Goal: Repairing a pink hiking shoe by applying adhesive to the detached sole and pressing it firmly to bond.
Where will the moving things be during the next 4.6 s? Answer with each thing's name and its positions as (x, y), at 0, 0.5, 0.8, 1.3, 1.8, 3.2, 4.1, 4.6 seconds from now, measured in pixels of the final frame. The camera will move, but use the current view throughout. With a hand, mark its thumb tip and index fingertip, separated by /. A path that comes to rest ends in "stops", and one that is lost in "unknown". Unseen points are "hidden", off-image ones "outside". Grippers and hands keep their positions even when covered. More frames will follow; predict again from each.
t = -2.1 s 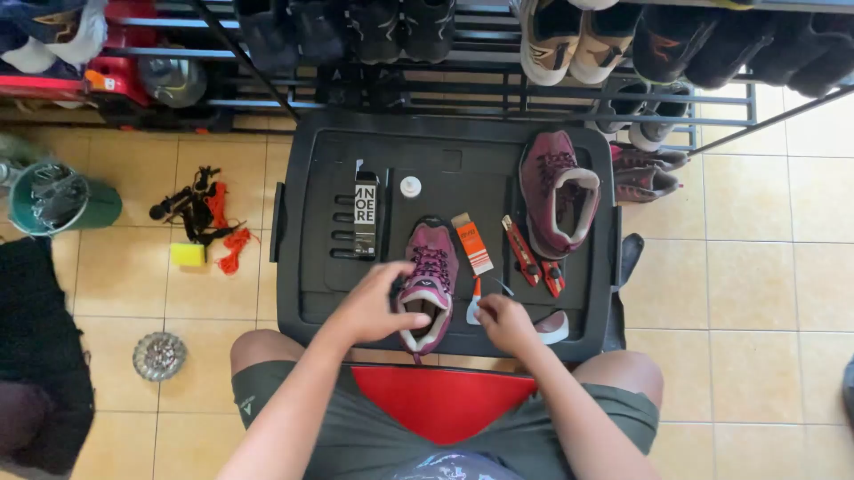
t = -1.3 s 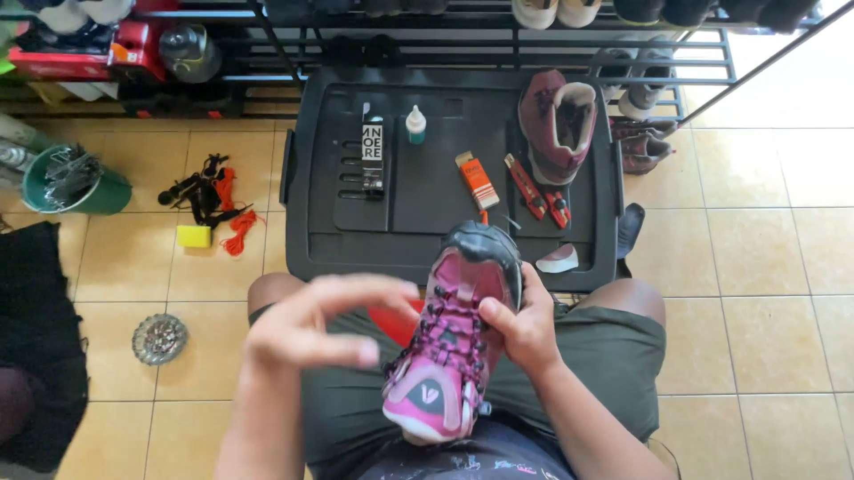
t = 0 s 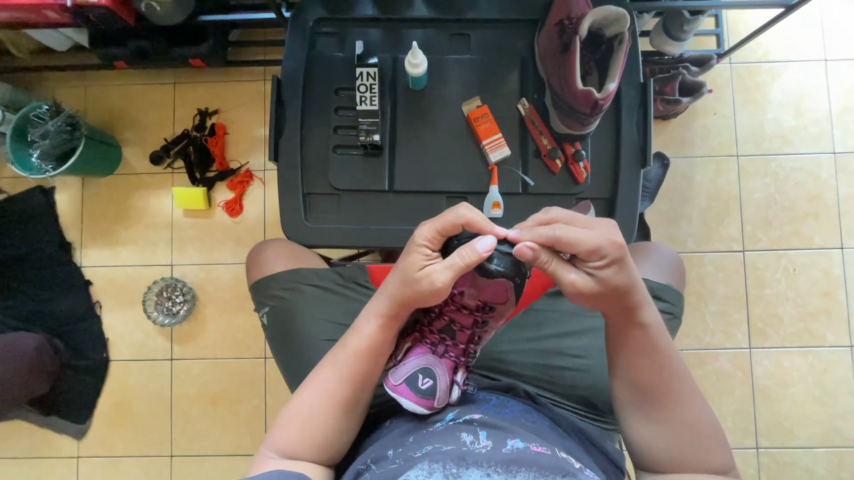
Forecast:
pink hiking shoe with black toe cap: (451, 327) (440, 299) (439, 303) (434, 309) (443, 337) (441, 343) (435, 340) (438, 335)
small piece of sandpaper: (583, 209) (562, 219) (560, 226) (549, 219) (508, 267) (499, 283) (519, 294) (506, 282)
left hand: (492, 241)/(506, 234) (468, 215)/(464, 202) (464, 222)/(462, 214) (454, 220)/(462, 217) (473, 249)/(487, 245) (473, 246)/(496, 247) (484, 265)/(483, 245) (483, 251)/(486, 244)
right hand: (517, 247)/(509, 247) (551, 224)/(552, 211) (563, 243)/(562, 213) (553, 204)/(553, 202) (514, 282)/(514, 268) (511, 286)/(503, 280) (505, 284)/(508, 274) (502, 274)/(499, 273)

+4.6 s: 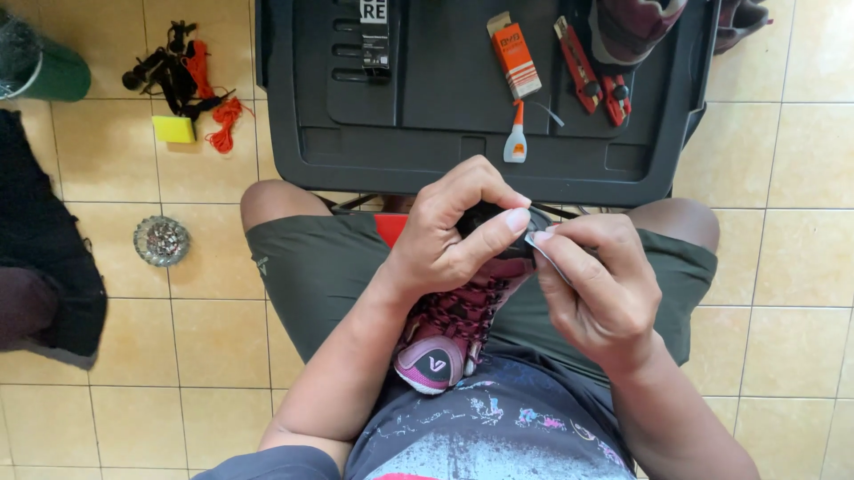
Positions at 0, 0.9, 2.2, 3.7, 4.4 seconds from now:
pink hiking shoe with black toe cap: (458, 309) (451, 283) (448, 208) stops
small piece of sandpaper: (547, 253) (513, 211) (615, 168) stops
small white super glue bottle: (515, 147) (515, 147) (526, 129) (518, 194) (536, 215)
orange glue bottle cap: (519, 113) (519, 113) (529, 95) hidden (545, 161)
left hand: (523, 216)/(527, 205) (476, 171)/(491, 173) (531, 135)/(523, 113) (545, 220)/(549, 172) (547, 248)/(560, 208)
right hand: (542, 243)/(539, 242) (524, 219)/(514, 220) (513, 134)/(535, 114) (525, 155)/(525, 153) (559, 216)/(540, 203)

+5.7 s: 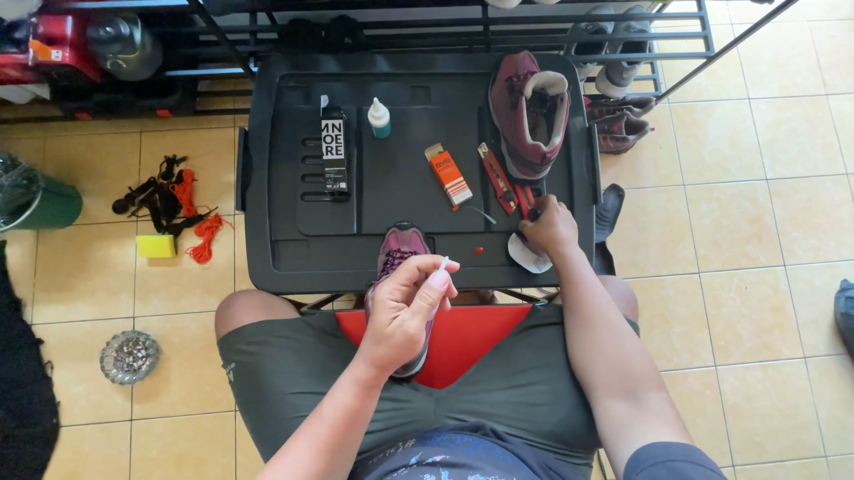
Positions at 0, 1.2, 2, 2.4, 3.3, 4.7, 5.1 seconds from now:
small white super glue bottle: (438, 273) (451, 270) (500, 297) (487, 300) (472, 313) (482, 305) (477, 302)
large red utility knife: (528, 204) (528, 266) (596, 288) (569, 282) (534, 315) (535, 305) (535, 302)
left hand: (441, 276)/(457, 267) (451, 277)/(467, 266) (499, 306)/(514, 287) (488, 307)/(498, 293) (502, 325)/(497, 294) (510, 308)/(497, 310) (505, 302)/(494, 309)
right hand: (523, 224)/(539, 208) (535, 277)/(528, 272) (603, 311)/(578, 276) (565, 307)/(555, 272) (534, 334)/(536, 282) (531, 319)/(536, 276) (529, 312)/(536, 269)

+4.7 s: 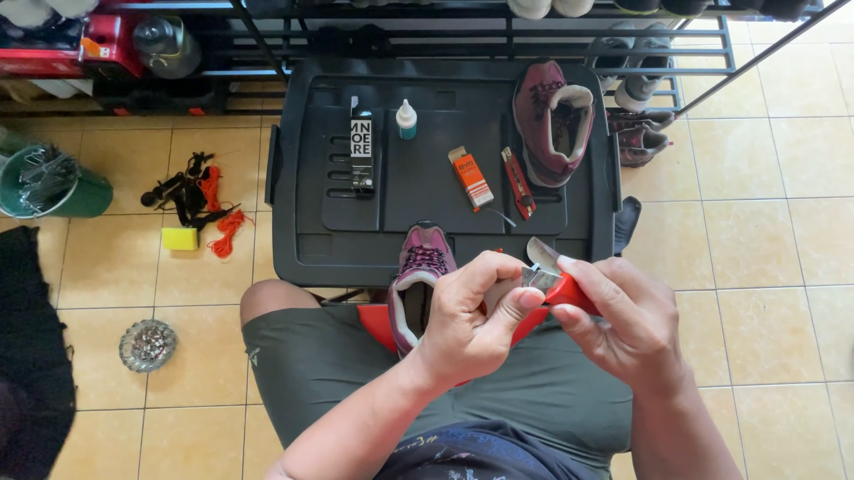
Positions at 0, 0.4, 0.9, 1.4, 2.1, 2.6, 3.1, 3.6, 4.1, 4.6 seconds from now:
small white super glue bottle: (510, 288) (505, 285) (504, 283) (505, 279) (504, 274) (506, 267) (507, 268) (520, 260) (546, 229) (573, 228)
large red utility knife: (563, 288) (561, 286) (560, 281) (565, 279) (566, 274) (568, 269) (575, 271) (591, 263) (609, 241) (631, 244)
left hand: (537, 291)/(524, 293) (533, 285)/(521, 293) (533, 275)/(523, 286) (539, 276)/(520, 281) (538, 269)/(521, 275) (543, 263)/(523, 266) (544, 276)/(529, 262) (555, 267)/(542, 252) (576, 229)/(563, 220) (598, 230)/(583, 226)
right hand: (556, 304)/(561, 263) (554, 299)/(561, 258) (553, 293)/(564, 252) (561, 291)/(576, 254) (559, 284)/(581, 249) (558, 279)/(583, 247) (563, 284)/(576, 246) (576, 275)/(590, 240) (595, 244)/(604, 222) (610, 246)/(622, 229)

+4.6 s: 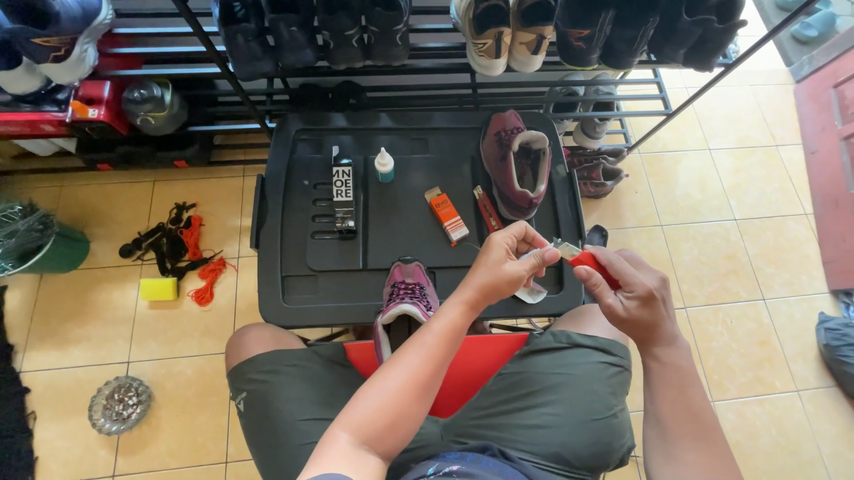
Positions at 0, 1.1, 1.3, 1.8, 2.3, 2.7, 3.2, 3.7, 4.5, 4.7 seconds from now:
pink hiking shoe with black toe cap: (406, 317) (406, 317) (406, 317) (406, 317) (406, 317) (406, 317) (408, 325) (429, 335) (469, 367) (472, 366)
small white super glue bottle: (538, 253) (482, 266) (467, 279) (456, 277) (450, 255) (454, 263) (532, 256) (504, 255) (506, 261) (517, 265)
large red utility knife: (588, 264) (556, 238) (548, 233) (544, 232) (543, 244) stops
left hand: (559, 253)/(546, 251) (491, 264)/(484, 243) (477, 263)/(476, 245) (461, 263)/(463, 242) (468, 255)/(448, 217) (462, 263)/(431, 218) (434, 316)/(412, 288) (419, 336)/(406, 311) (450, 270)/(463, 268) (472, 281)/(474, 272)
right hand: (572, 268)/(581, 252) (547, 252)/(565, 243) (539, 246)/(559, 234) (530, 245)/(553, 236) (482, 271)/(487, 256) (458, 286)/(470, 268) (529, 267)/(536, 253) (508, 265)/(508, 252) (509, 271)/(506, 255) (521, 276)/(519, 260)

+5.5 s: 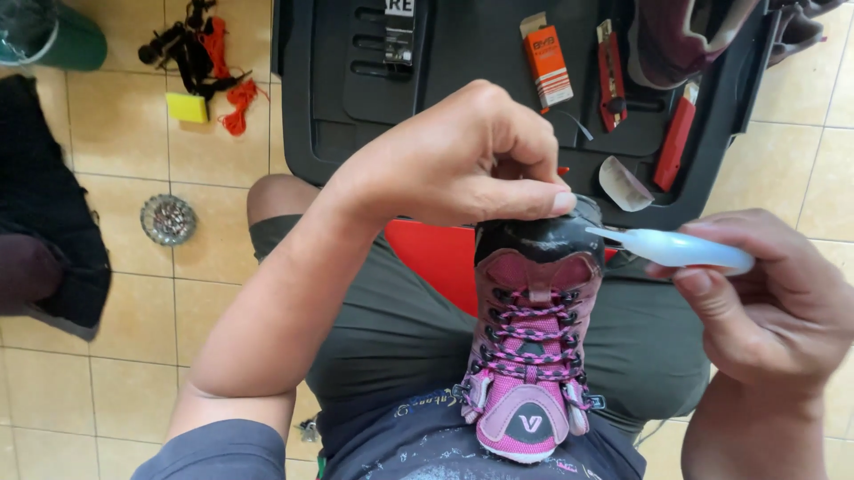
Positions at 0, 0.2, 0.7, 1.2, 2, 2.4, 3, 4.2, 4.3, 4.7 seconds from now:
pink hiking shoe with black toe cap: (534, 327) (530, 331) (522, 339) (518, 343) (515, 344) (515, 346) (514, 347) (511, 348) (512, 346) (522, 337)
small white super glue bottle: (683, 249) (686, 251) (697, 254) (704, 256) (688, 258) (692, 263) (688, 260) (687, 278) (700, 280) (747, 268)
left hand: (568, 203)/(531, 212) (570, 208)/(534, 217) (572, 217)/(527, 222) (571, 220)/(525, 225) (566, 221)/(520, 226) (569, 223)/(522, 227) (567, 224)/(521, 229) (566, 222)/(508, 224) (567, 218)/(503, 218) (546, 298)/(553, 212)
right hand: (684, 273)/(699, 231) (686, 272)/(700, 231) (702, 274)/(711, 230) (706, 278)/(721, 229) (687, 278)/(708, 235) (690, 282)/(719, 241) (687, 283)/(710, 235) (680, 299)/(702, 260) (696, 307)/(723, 262) (755, 288)/(769, 251)

